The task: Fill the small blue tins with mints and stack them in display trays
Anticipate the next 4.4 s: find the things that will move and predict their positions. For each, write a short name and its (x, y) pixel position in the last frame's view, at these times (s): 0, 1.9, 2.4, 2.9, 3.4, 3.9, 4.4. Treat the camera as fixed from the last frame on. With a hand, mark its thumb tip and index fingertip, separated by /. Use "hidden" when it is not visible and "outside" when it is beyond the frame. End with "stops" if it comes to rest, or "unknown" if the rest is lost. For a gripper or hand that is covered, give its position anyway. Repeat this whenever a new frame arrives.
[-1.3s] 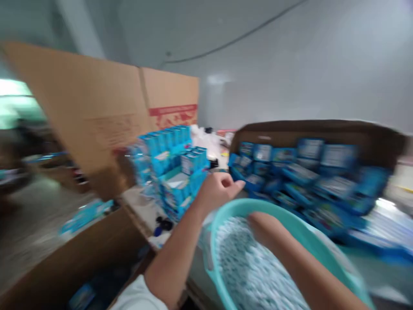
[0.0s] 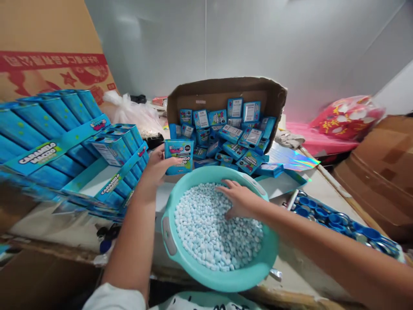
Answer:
small blue mint tin: (179, 156) (197, 176) (202, 190) (198, 187) (200, 182) stops
handful of blue and white mints: hidden (209, 193) (214, 176) (208, 184) hidden hidden hidden
left hand: (184, 158)/(180, 146) (199, 185)/(196, 166) (201, 202)/(203, 185) (201, 199)/(202, 180) (200, 194)/(196, 178) (197, 187)/(193, 173) (197, 189)/(194, 176)
right hand: (225, 220)/(213, 189) (201, 180)/(203, 188) (214, 160)/(214, 168) (213, 162)/(209, 163) (205, 243)/(204, 201) (199, 199)/(199, 192) unknown

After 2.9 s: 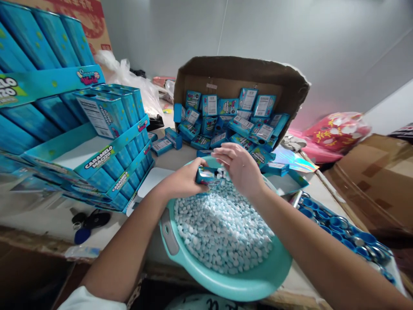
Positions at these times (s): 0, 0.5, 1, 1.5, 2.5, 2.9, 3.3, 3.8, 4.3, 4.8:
small blue mint tin: (206, 176) (208, 171) (205, 165) (207, 168) (212, 186) (212, 187) (211, 179) (212, 180) (208, 168) (205, 167)
handful of blue and white mints: hidden hidden hidden hidden (242, 181) (231, 178) hidden hidden hidden hidden
left hand: (210, 190)/(210, 169) (207, 183)/(204, 166) (205, 176)/(201, 160) (204, 179)/(202, 163) (205, 196)/(218, 184) (205, 197)/(220, 184) (208, 189)/(216, 177) (209, 191)/(217, 178) (210, 180)/(207, 161) (209, 178)/(204, 158)
right hand: (233, 146)/(225, 149) (207, 239)/(206, 193) (203, 190)/(201, 183) unknown

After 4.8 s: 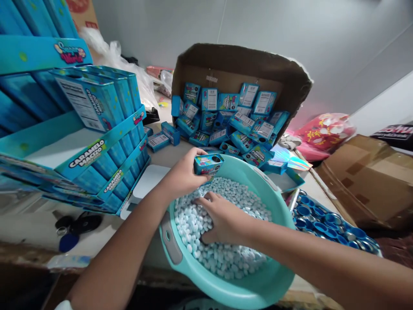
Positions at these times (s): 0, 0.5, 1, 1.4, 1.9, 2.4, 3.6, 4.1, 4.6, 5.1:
small blue mint tin: (208, 164) (208, 164) (210, 173) (216, 183) (214, 183) (213, 180) (217, 177) (216, 168) (216, 175) (209, 163)
handful of blue and white mints: hidden hidden (242, 175) (240, 167) (236, 167) (229, 174) hidden hidden hidden hidden
left hand: (212, 177)/(207, 155) (212, 175)/(208, 156) (211, 185)/(214, 166) (216, 199)/(223, 179) (218, 198)/(225, 175) (216, 192)/(224, 172) (219, 190)/(217, 169) (220, 180)/(214, 160) (218, 187)/(217, 168) (214, 172)/(206, 154)
right hand: (204, 241)/(194, 202) (202, 218)/(191, 198) (232, 190)/(232, 180) (239, 158)/(244, 154) (239, 154)/(242, 155) (248, 146)/(241, 160) (246, 153)/(234, 165) (233, 162)/(229, 152) (211, 189)/(213, 153) (219, 167)/(220, 162)

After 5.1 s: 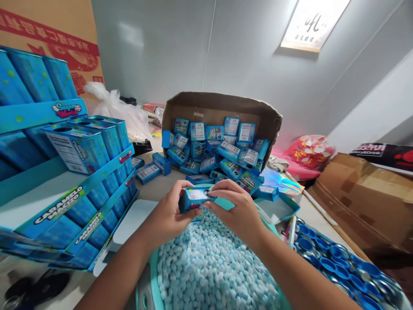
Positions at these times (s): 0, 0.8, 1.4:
small blue mint tin: (196, 200) (148, 187) (132, 217)
left hand: (201, 209)/(193, 188) (157, 191)/(141, 183) (132, 231)/(119, 212)
right hand: (205, 204)/(207, 198) (197, 242)/(191, 220) (199, 246)/(198, 250)

